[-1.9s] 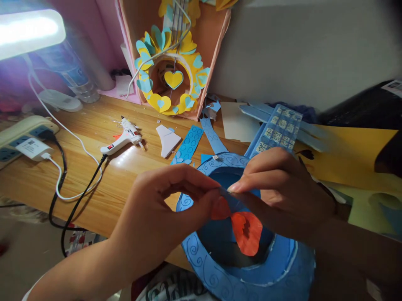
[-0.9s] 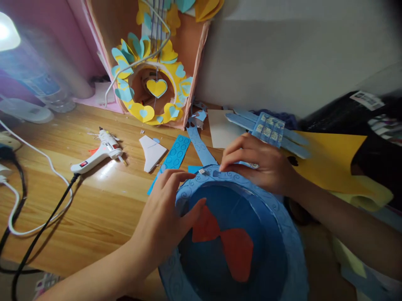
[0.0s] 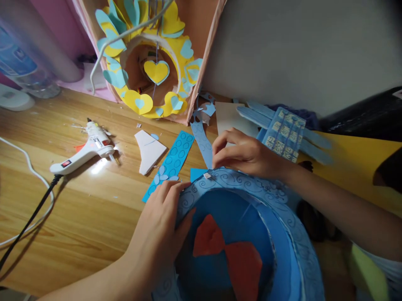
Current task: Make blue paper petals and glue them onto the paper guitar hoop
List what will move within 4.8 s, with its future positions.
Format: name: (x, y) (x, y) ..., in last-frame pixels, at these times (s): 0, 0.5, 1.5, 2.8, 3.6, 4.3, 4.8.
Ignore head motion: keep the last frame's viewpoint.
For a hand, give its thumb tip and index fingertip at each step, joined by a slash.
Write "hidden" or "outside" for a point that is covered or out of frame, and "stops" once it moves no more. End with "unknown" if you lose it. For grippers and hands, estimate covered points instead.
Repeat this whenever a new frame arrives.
white hot glue gun: (92, 147) (92, 147) (92, 147) (92, 147) (83, 151) (292, 198) (276, 179)
small blue paper petal: (212, 169) (212, 169) (211, 169) (156, 164) (134, 188) stops
left hand: (190, 207)/(193, 187) (191, 207)/(193, 187) (191, 207)/(193, 188) (71, 201)/(82, 191) (50, 209)/(49, 196) (125, 241)/(139, 249) (117, 231)/(125, 246)
right hand: (217, 165)/(215, 169) (219, 165)/(213, 171) (219, 166)/(213, 171) (146, 174)/(150, 178) (105, 232)/(113, 197) (274, 217)/(265, 241) (257, 188)/(275, 232)

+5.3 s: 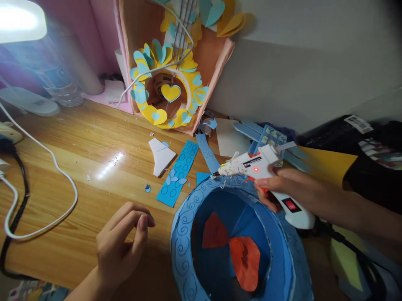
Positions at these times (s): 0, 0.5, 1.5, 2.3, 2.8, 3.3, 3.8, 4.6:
white hot glue gun: (264, 171) (266, 169) (262, 175) (260, 176) (258, 175) (261, 180) (264, 185) (273, 180)
left hand: (143, 218)/(151, 230) (142, 217)/(149, 231) (143, 218)/(150, 232) (142, 219)/(150, 233) (141, 220)/(149, 234) (142, 220)/(150, 234) (142, 220)/(150, 235) (154, 222)/(160, 238)
right hand: (252, 176)/(273, 208) (254, 175)/(277, 203) (251, 181)/(278, 212) (246, 184)/(265, 204) (245, 183)/(271, 204) unknown

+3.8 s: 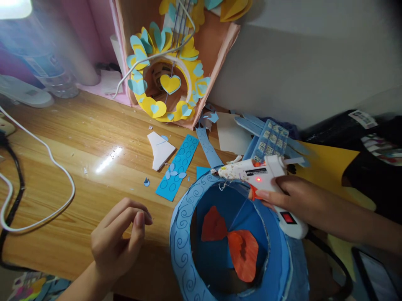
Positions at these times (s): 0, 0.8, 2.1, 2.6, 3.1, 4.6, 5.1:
white hot glue gun: (265, 180) (277, 175) (289, 179) (284, 181) (279, 183) (273, 177) (305, 186)
left hand: (140, 214)/(148, 228) (153, 216)/(159, 231) (151, 218)/(157, 235) (152, 219)/(158, 236) (152, 220)/(158, 236) (152, 220)/(158, 236) (151, 234)/(157, 256)
right hand: (250, 191)/(262, 203) (264, 183)/(278, 204) (273, 190)/(285, 208) unknown

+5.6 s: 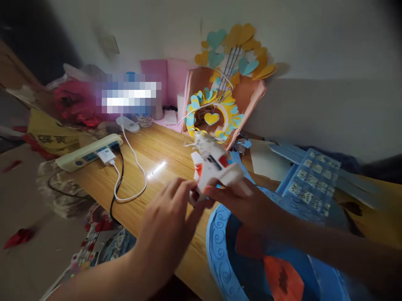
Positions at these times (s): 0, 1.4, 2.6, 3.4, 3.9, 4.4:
small blue paper petal: hidden hidden (256, 204) (262, 183) (256, 183) (255, 182)
left hand: (204, 197)/(199, 191) (189, 185)/(188, 189) (248, 203)/(246, 207) (233, 214)/(231, 195) stops

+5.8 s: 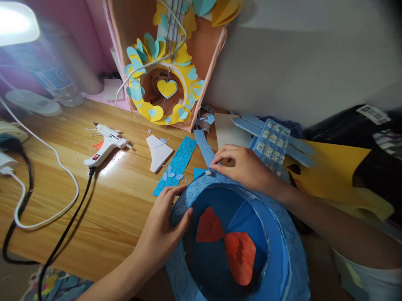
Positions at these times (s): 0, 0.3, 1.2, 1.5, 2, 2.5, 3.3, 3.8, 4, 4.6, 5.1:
small blue paper petal: (169, 170) (169, 170) (169, 170) (169, 170) (169, 170) (169, 170) (165, 173) (159, 172) (170, 175) (200, 194) (208, 207)
left hand: (190, 207)/(190, 189) (190, 208)/(190, 189) (189, 207)/(190, 189) (190, 207)/(190, 189) (190, 207)/(190, 189) (164, 180)/(167, 175) (163, 177)/(164, 178) (159, 171)/(160, 174) (170, 168)/(172, 173) (200, 200)/(198, 201) (209, 211)/(206, 213)
right hand: (211, 166)/(212, 167) (212, 166)/(215, 169) (217, 168)/(209, 171) (217, 169)/(210, 173) (215, 169)/(210, 171) (239, 151)/(235, 153) (230, 164)/(224, 167) (218, 166)/(212, 167) (198, 191)/(195, 173) (211, 200)/(198, 192) (218, 209)/(216, 211)

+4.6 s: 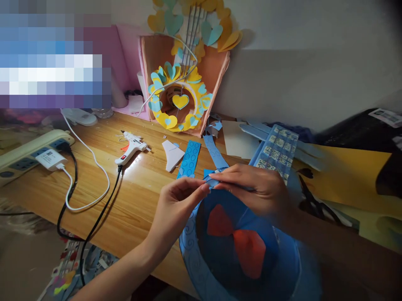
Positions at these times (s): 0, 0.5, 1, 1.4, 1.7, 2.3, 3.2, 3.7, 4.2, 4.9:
small blue paper petal: (210, 182) (218, 192) (220, 205) (225, 209) (232, 175) (224, 174) (221, 170) stops
left hand: (211, 186)/(210, 188) (218, 194)/(216, 197) (223, 205)/(219, 215) (227, 207)/(224, 220) (213, 194)/(205, 177) (205, 194)/(204, 178) stops
right hand: (220, 187)/(209, 177) (226, 193)/(224, 192) (235, 204)/(224, 205) (236, 209)/(229, 211) (236, 177)/(236, 179) (228, 175)/(227, 177) (224, 172)/(224, 174) stops

